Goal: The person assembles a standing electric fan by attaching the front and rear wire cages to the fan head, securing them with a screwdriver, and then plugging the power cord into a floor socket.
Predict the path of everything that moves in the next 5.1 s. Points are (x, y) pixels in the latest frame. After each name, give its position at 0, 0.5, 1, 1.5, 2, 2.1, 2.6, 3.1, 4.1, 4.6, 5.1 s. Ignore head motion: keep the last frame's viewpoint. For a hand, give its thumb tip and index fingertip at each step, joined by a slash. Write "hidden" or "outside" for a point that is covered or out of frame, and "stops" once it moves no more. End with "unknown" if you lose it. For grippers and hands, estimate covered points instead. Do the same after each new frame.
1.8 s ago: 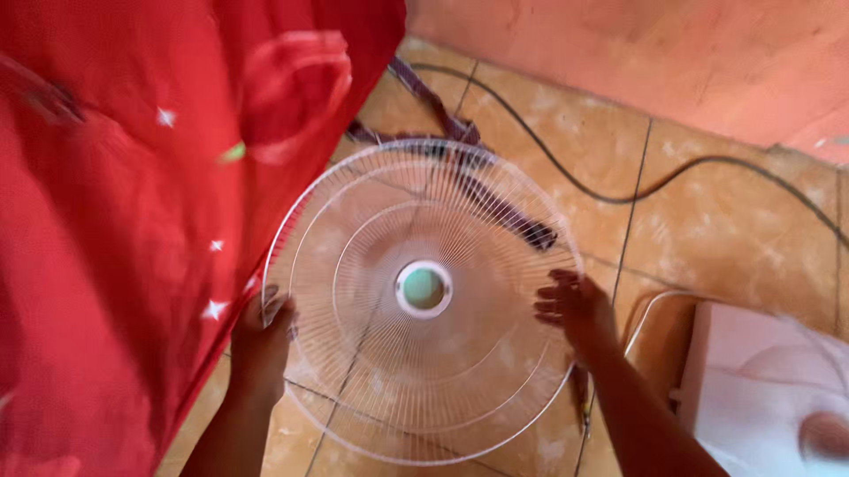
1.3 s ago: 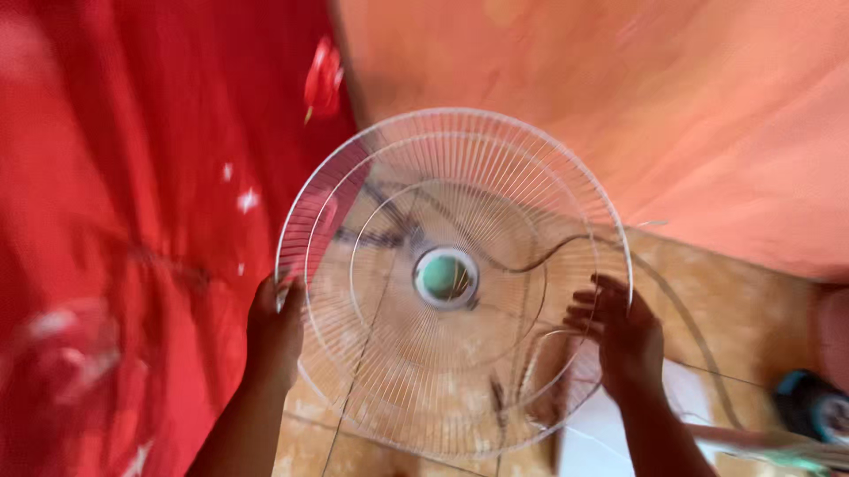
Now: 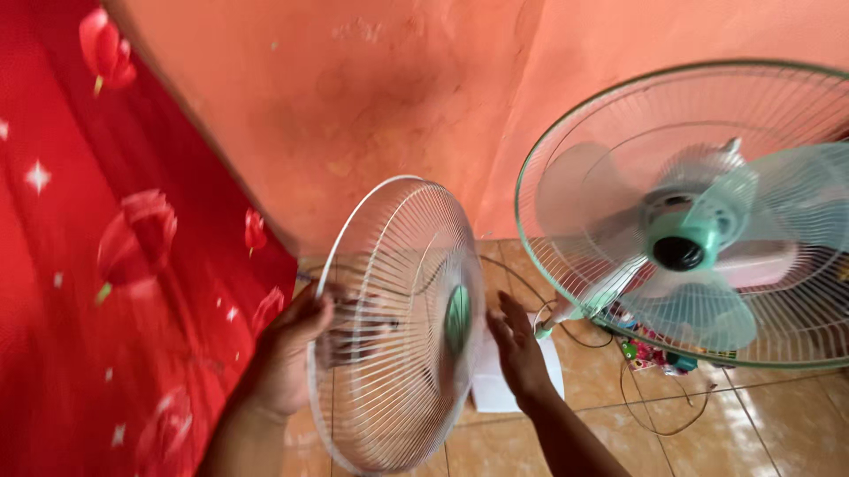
white wire front fan cage with green cap: (402, 325) (412, 276) (517, 280) (708, 260) (700, 262) (694, 258) (676, 259) (670, 258) (661, 256) (645, 250) (646, 252)
left hand: (323, 298)/(347, 292) (269, 204)/(299, 211) (462, 137)/(466, 165) (548, 160)/(555, 143) (526, 230)/(513, 193) (526, 229)/(514, 195) (531, 230)/(516, 198) (523, 235)/(506, 207) (517, 239)/(503, 210) (507, 236)/(492, 215) (492, 220)/(499, 226)
right hand: (493, 316)/(501, 295) (567, 326)/(542, 323) (774, 349)/(753, 320) outside outside outside outside outside/(847, 376) (837, 377)/(831, 364) (837, 360)/(827, 352) outside/(838, 360)

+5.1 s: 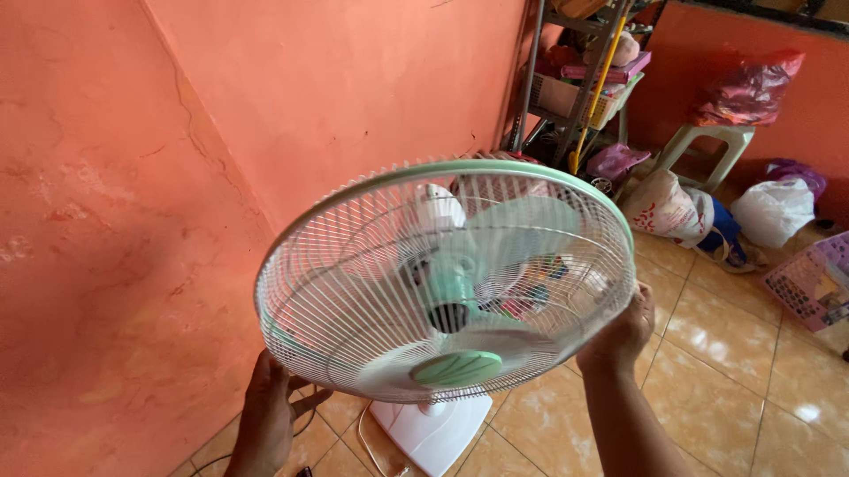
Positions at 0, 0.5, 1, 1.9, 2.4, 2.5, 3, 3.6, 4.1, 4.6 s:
white wire front fan cage with green cap: (446, 285) (484, 285) (485, 280) (486, 292) (472, 277) (470, 275) (464, 274) (447, 289) (444, 301) (448, 305)
left hand: (280, 355)/(298, 345) (298, 345)/(306, 340) (287, 346)/(290, 330) (287, 356)/(282, 321) (292, 347)/(287, 319) (290, 344)/(287, 318) (291, 337)/(296, 320) (286, 345)/(293, 337) (282, 354)/(289, 343) (281, 354)/(290, 344)
right hand: (635, 288)/(622, 283) (642, 281)/(628, 269) (637, 284)/(626, 270) (639, 290)/(632, 269) (637, 298)/(629, 273) (636, 297)/(627, 271) (645, 287)/(630, 273) (639, 281)/(625, 257) (643, 255)/(629, 248) (630, 247)/(624, 232)

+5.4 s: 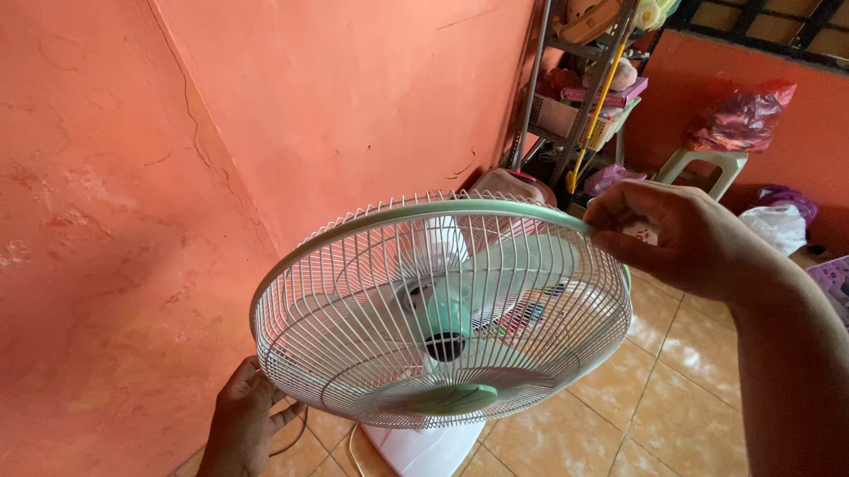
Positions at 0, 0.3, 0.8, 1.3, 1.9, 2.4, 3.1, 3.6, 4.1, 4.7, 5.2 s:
left hand: (272, 365)/(283, 364) (272, 370)/(283, 363) (278, 369)/(285, 361) (282, 359)/(286, 355) (278, 357)/(289, 355) (276, 357)/(286, 354) (166, 328)/(227, 281) (142, 471)/(235, 360) (178, 435)/(240, 365) (292, 451)/(320, 413) (339, 444)/(355, 423)
right hand: (600, 245)/(597, 225) (582, 222)/(579, 206) (533, 217)/(529, 196) (475, 207)/(467, 189) (451, 219)/(423, 192) (349, 283)/(354, 209) (449, 300)/(488, 228) (595, 414)/(578, 346) (472, 449)/(459, 407) (402, 467)/(403, 456) outside

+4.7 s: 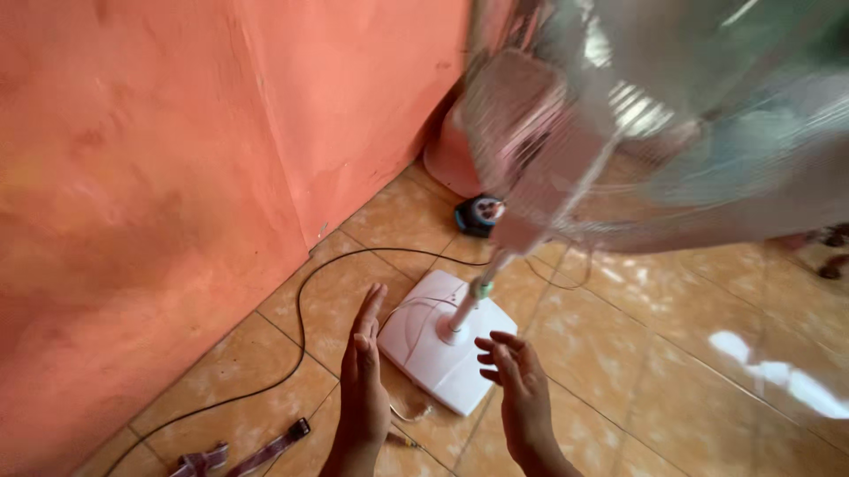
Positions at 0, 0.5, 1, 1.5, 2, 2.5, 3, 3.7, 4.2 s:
small brown screwdriver with yellow collar: (402, 440) (402, 440) (422, 398) (448, 346) (492, 320) (516, 329) (534, 324) (546, 328) (557, 323)
left hand: (358, 338)/(376, 288) (378, 344)/(389, 321) (404, 354)/(408, 339) (446, 323)/(441, 303) (489, 302)/(488, 286) (514, 232)/(502, 223) (544, 234)/(526, 222) (516, 230)/(509, 199) (510, 228)/(502, 203)
right hand: (501, 348)/(490, 337) (420, 408)/(421, 405) (414, 395)/(414, 395) (470, 328)/(468, 323) (542, 289)/(546, 264) (636, 215)/(627, 188) (632, 217)/(622, 217) (611, 216)/(605, 211) (615, 216)/(608, 208)

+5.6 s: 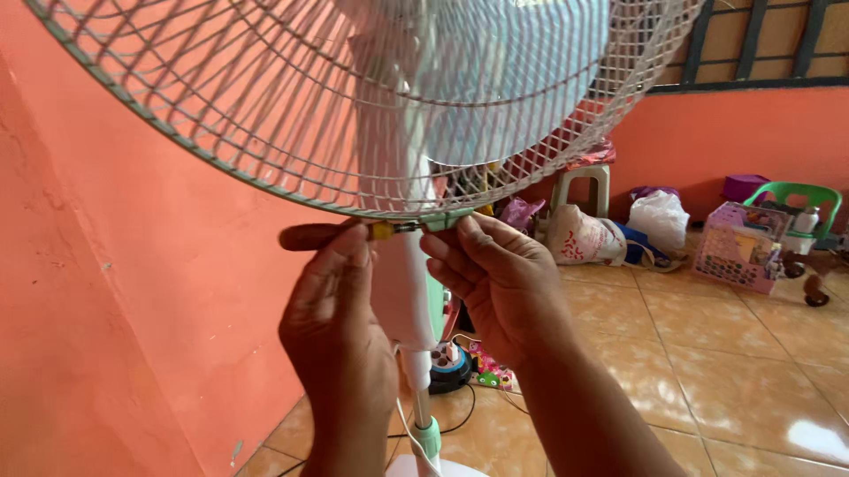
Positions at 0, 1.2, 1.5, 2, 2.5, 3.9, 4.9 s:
small brown screwdriver with yellow collar: (356, 233) (378, 236) (379, 236) stops
left hand: (356, 257)/(363, 235) (320, 252)/(310, 226) (309, 245)/(313, 240) (310, 240)/(314, 215) (316, 247)/(308, 208) (318, 252)/(316, 224) (320, 244)/(311, 225)
right hand: (476, 222)/(450, 219) (488, 220)/(468, 217) stops

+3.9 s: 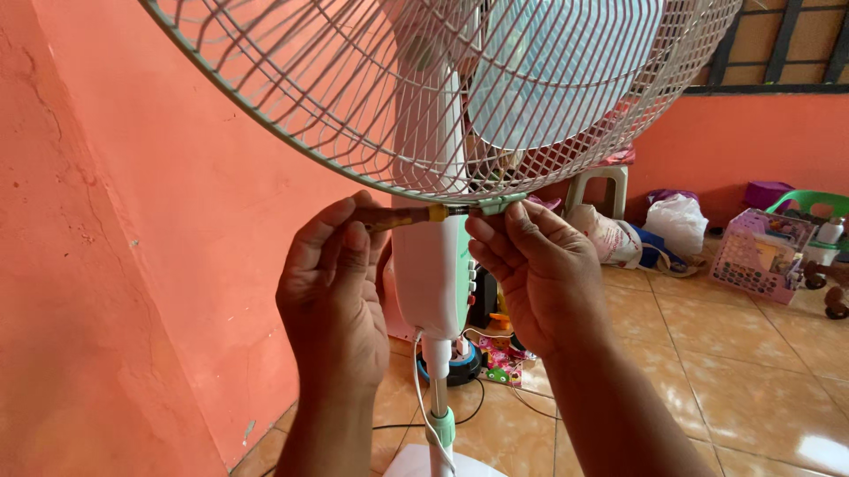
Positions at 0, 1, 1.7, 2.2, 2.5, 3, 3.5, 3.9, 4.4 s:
small brown screwdriver with yellow collar: (415, 215) (417, 213) (419, 214) (422, 215) (422, 215) (395, 260) (368, 459) outside outside
white fan power cord with plug: (421, 395) (421, 395) (421, 395) (421, 395) (421, 395) (421, 395) (421, 395) (421, 395) outside
left hand: (355, 231)/(353, 204) (356, 223)/(345, 204) (372, 229)/(329, 171) (357, 228)/(357, 194) (357, 220)/(333, 182) (323, 265)/(319, 253) (359, 435)/(361, 424) outside outside
right hand: (520, 209)/(500, 205) (520, 206)/(500, 204) (522, 198)/(499, 196) (521, 200)/(498, 199) (519, 207)/(494, 203) (510, 248)/(473, 237) (405, 457)/(395, 436) outside outside

